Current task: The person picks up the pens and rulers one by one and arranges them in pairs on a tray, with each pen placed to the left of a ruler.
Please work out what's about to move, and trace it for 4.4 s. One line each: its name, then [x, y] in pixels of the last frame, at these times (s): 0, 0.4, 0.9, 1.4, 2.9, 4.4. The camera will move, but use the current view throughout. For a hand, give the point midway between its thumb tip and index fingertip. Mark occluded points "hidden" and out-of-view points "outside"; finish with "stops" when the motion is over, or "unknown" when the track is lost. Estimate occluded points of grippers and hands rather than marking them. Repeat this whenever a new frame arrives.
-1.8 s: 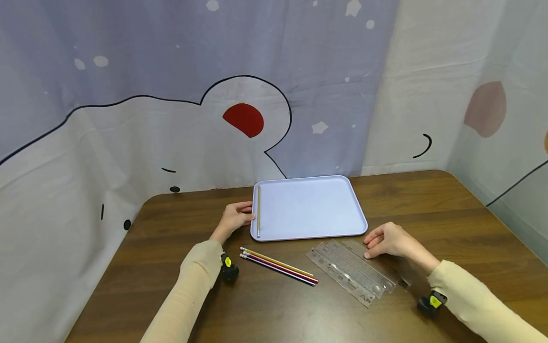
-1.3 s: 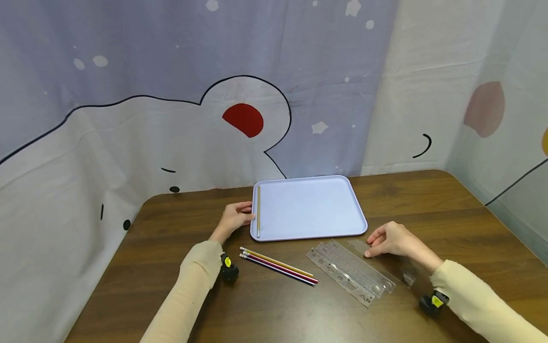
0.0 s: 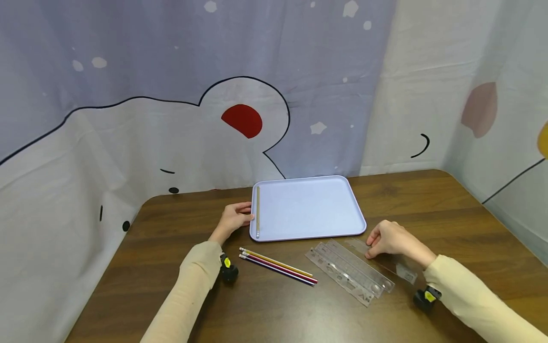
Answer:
clear plastic ruler: [380, 260] [380, 260] [381, 259] [383, 257] [382, 248] [367, 242]
right hand: [363, 251] [363, 250] [364, 250] [367, 248] [371, 236] [356, 230]

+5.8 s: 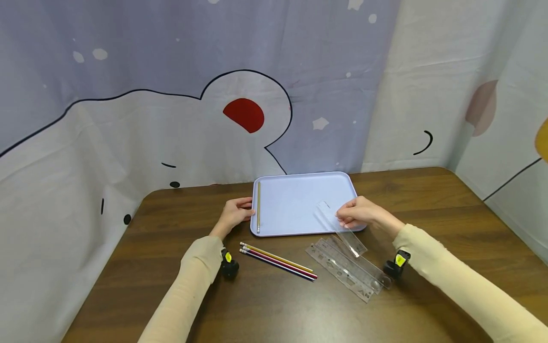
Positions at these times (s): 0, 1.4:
clear plastic ruler: [340, 229] [312, 215]
right hand: [333, 217] [309, 202]

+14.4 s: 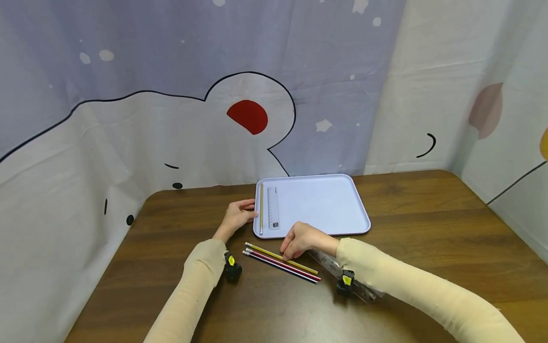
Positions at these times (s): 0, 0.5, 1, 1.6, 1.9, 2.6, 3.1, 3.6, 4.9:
yellow pencil: [282, 257] [280, 257] [283, 256] [282, 254] [283, 255] [285, 252] [290, 250] [289, 242] [289, 226]
right hand: [280, 255] [279, 255] [281, 255] [280, 256] [280, 256] [283, 253] [286, 249] [288, 243] [286, 225]

